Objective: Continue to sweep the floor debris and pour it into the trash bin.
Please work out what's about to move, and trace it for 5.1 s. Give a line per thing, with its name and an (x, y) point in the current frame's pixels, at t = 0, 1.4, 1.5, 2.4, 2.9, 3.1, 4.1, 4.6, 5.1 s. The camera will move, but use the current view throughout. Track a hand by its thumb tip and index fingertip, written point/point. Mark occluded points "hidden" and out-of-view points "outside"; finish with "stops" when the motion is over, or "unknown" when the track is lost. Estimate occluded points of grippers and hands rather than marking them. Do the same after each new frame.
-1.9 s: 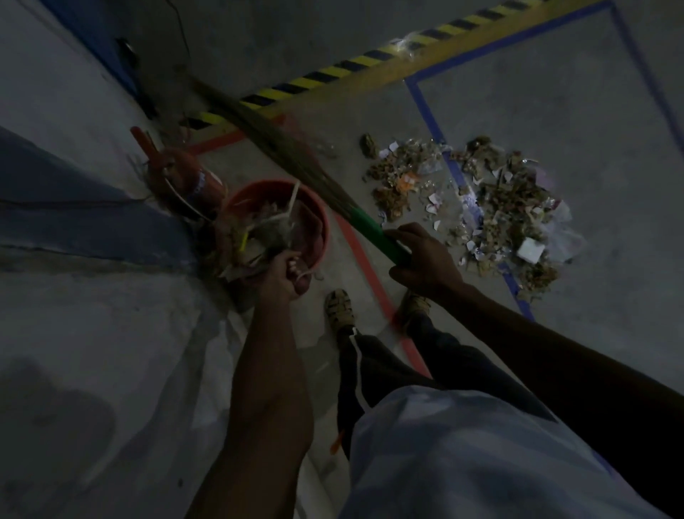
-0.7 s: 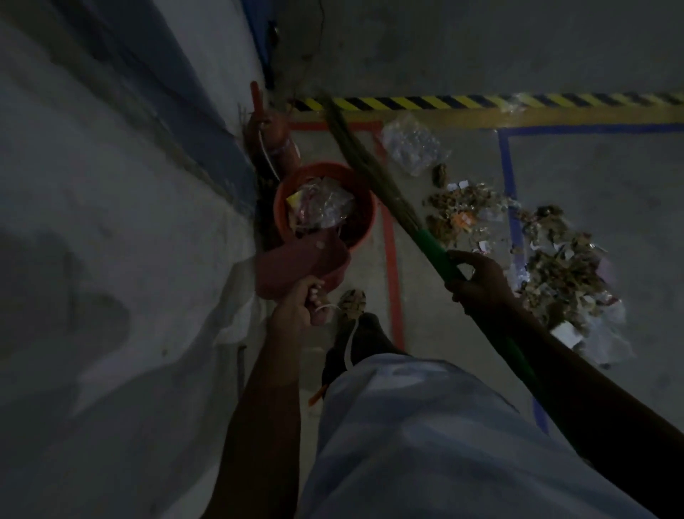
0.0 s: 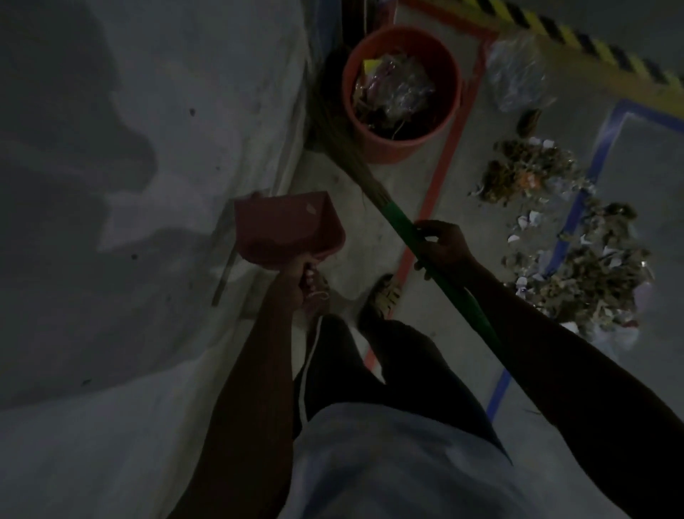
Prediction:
grass broom with green handle: (388, 209) (363, 185) (357, 177) (369, 244) (346, 238) (339, 238) (356, 249) (394, 270) (356, 257)
pink plastic dustpan: (289, 228) (301, 234) (302, 233) (296, 243) (295, 252) (292, 250) (304, 266) (298, 267) (294, 261)
left hand: (315, 265)/(305, 271) (317, 265)/(312, 269) (318, 266)/(313, 270) (309, 271)/(304, 279) (308, 284)/(301, 291) (305, 284)/(299, 290) (322, 299)/(319, 307) (319, 302)/(315, 308) (316, 295)/(312, 300)
right hand: (410, 242)/(417, 228) (365, 218)/(373, 198) (360, 212)/(365, 190) (388, 272)/(390, 262) (353, 266)/(359, 251) (347, 258)/(351, 246) (367, 270)/(370, 259) (393, 310)/(398, 290) (359, 289)/(364, 272)

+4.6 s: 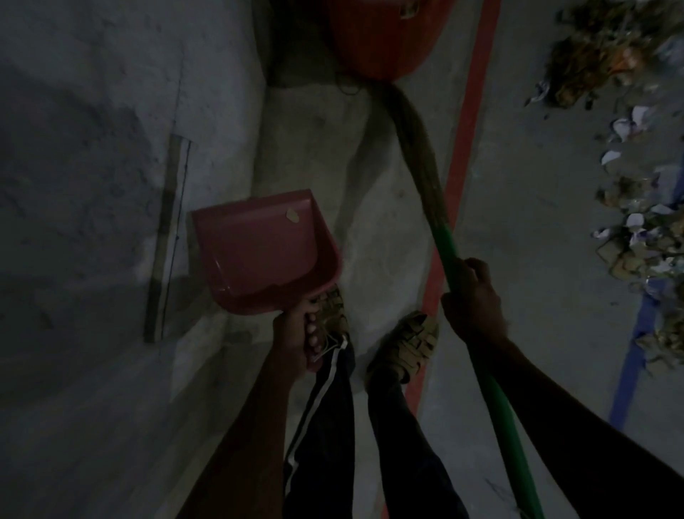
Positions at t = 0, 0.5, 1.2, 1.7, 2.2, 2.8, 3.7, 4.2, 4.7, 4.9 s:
grass broom with green handle: (440, 230) (369, 220) (368, 142) (447, 230) (372, 208) (396, 169) (482, 256) (617, 292) outside outside
pink plastic dustpan: (266, 253) (258, 243) (260, 226) (260, 211) (249, 205) (250, 203) (371, 207) (441, 216) (563, 135) (594, 58)
pile of paper and plastic debris: (652, 246) (652, 246) (652, 246) (652, 246) (652, 246) (652, 246) (652, 246) (652, 246) outside outside
thin black loop: (347, 82) (347, 82) (347, 82) (347, 82) (347, 82) (388, 100) (607, 213) (607, 213) hidden hidden
left hand: (317, 308)/(309, 320) (309, 298)/(302, 308) (306, 283)/(300, 295) (306, 276)/(297, 286) (298, 276)/(290, 287) (299, 273)/(292, 285) (386, 293)/(381, 299) (437, 300)/(432, 308) (537, 234)/(538, 240) (573, 171)/(566, 177)
right hand: (450, 300)/(454, 265) (384, 274)/(387, 243) (374, 173)/(377, 153) (459, 294)/(465, 263) (395, 271)/(399, 239) (411, 199)/(413, 195) (475, 302)/(490, 282) (567, 338)/(598, 324) (632, 325)/(656, 319) (680, 273)/outside

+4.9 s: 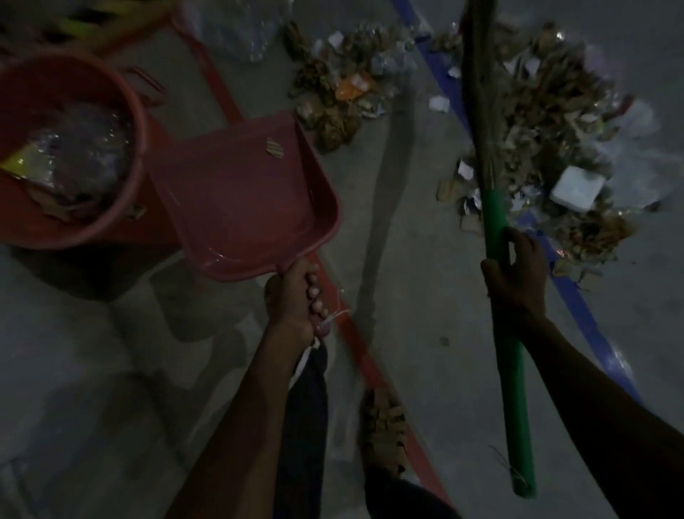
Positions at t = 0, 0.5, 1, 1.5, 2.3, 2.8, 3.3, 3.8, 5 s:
grass broom with green handle: (494, 195) (289, 30) (290, 54) (451, 132) (353, 160) (473, 166) (345, 177) (473, 181) (422, 84)
pink plastic dustpan: (246, 198) (148, 34) (128, 12) (196, 29) (233, 71) (268, 87) (251, 88) (271, 90) (255, 12)
clear bubble wrap sheet: (235, 26) (235, 26) (256, 36) (405, 66) (447, 24) (485, 20) (477, 25) (486, 20) (457, 2)
pile of paper and plastic debris: (556, 128) (556, 128) (556, 128) (497, 60) (546, 62) (558, 74) (560, 89) (551, 81) (531, 43)
left hand: (318, 269)/(311, 283) (226, 118)/(214, 122) (198, 84)/(187, 88) (250, 111)/(238, 110) (293, 161)/(282, 161) (313, 176)/(307, 175) (303, 180)/(295, 182) (325, 175)/(314, 180) (293, 99)/(285, 95)
right hand: (484, 260)/(502, 235) (305, 64)/(316, 55) (304, 80)/(310, 83) (451, 161)/(468, 157) (360, 189)/(370, 182) (465, 225)/(480, 202) (362, 202)/(363, 195) (458, 229)/(474, 211) (423, 116)/(427, 122)

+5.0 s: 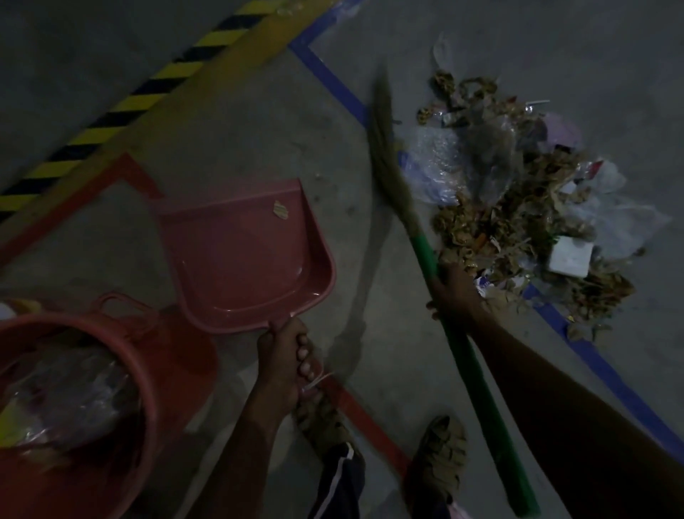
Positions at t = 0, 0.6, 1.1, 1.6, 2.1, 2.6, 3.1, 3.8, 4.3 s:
grass broom with green handle: (419, 240) (466, 280) (438, 209) (430, 136) (281, 11) (405, 107) (489, 201) (572, 289) (547, 292)
pink plastic dustpan: (246, 257) (291, 266) (283, 172) (276, 103) (205, 48) (239, 35) (342, 106) (429, 232) (415, 268)
clear bubble wrap sheet: (436, 163) (466, 165) (454, 166) (454, 166) (454, 166) (454, 166) (459, 187) (473, 174) (473, 174)
pile of paper and plastic debris: (524, 203) (533, 206) (526, 200) (526, 200) (526, 200) (526, 200) (527, 210) (521, 215) (515, 236)
left hand: (307, 329)/(303, 342) (350, 342)/(347, 355) (328, 258)/(326, 270) (340, 171)/(340, 173) (258, 115)/(254, 113) (286, 111)/(278, 108) (366, 186)/(363, 188) (414, 289)/(415, 297) (381, 306)/(380, 303)
right hand: (431, 277)/(433, 274) (483, 355)/(489, 327) (442, 248)/(447, 250) (445, 195)/(451, 175) (300, 36)/(296, 37) (407, 135)/(417, 128) (487, 238)/(494, 226) (553, 350)/(590, 329) (521, 340)/(548, 323)

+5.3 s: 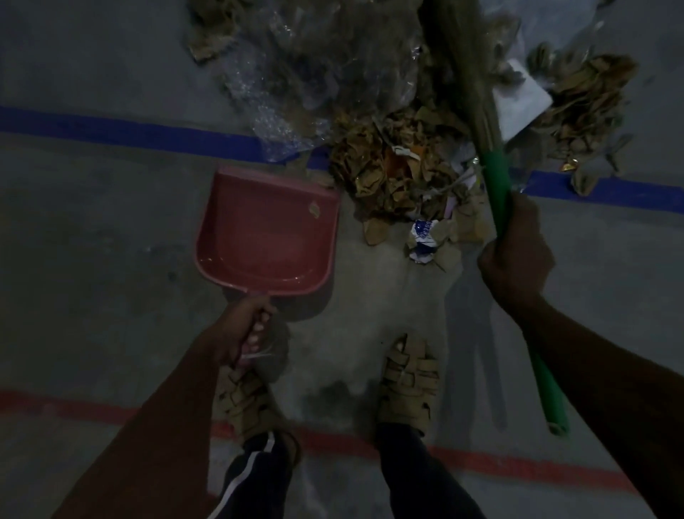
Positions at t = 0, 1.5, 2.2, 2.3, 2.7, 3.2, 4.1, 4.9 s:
grass broom with green handle: (493, 157) (424, 229) (444, 218) (456, 211) hidden hidden hidden hidden
pink plastic dustpan: (269, 232) (292, 177) (200, 63) outside hidden hidden hidden hidden
clear bubble wrap sheet: (294, 96) (244, 125) (193, 24) outside hidden hidden hidden outside
pile of paper and plastic debris: (427, 102) (413, 112) (394, 56) stops
left hand: (271, 305)/(263, 318) (285, 226)/(270, 228) (255, 202)/(230, 211) (223, 197)/(181, 216) unknown
right hand: (493, 246)/(513, 196) (452, 300)/(450, 253) (479, 346)/(486, 263) (496, 376)/(504, 276) unknown

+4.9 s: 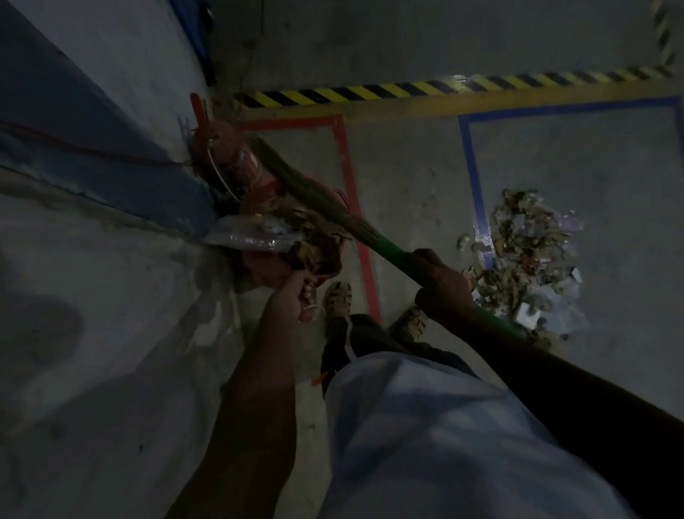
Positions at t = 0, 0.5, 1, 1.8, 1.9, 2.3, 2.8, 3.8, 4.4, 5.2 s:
grass broom with green handle: (383, 246) (400, 233) (445, 244) (497, 294) (483, 297) (446, 304) (503, 313) (521, 334) (548, 282) (514, 232)
pink plastic dustpan: (291, 251) (296, 255) (315, 250) (412, 248) (419, 251) (419, 261) (450, 264) (475, 283) (507, 232) (500, 173)
clear bubble wrap sheet: (252, 232) (247, 210) (273, 214) (273, 214) (273, 214) (273, 214) (273, 214) (273, 214) hidden hidden
pile of paper and plastic debris: (526, 262) (526, 262) (526, 262) (526, 262) (526, 262) (526, 262) (526, 280) (530, 279) (526, 271) (526, 271)
left hand: (316, 285)/(302, 288) (320, 278)/(305, 279) (343, 285)/(331, 286) (431, 301)/(431, 307) (433, 300)/(434, 306) (427, 297)/(428, 301) (449, 301)/(447, 301) (467, 317)/(468, 321) (496, 265)/(496, 267) (486, 204)/(489, 207)
right hand: (425, 295)/(405, 257) (442, 298)/(425, 256) (474, 313)/(468, 267) (508, 342)/(510, 315) (497, 340)/(494, 315) (460, 329)/(454, 317) (494, 342)/(504, 329) (508, 360)/(520, 352) (539, 299)/(542, 298) (506, 244)/(512, 240)

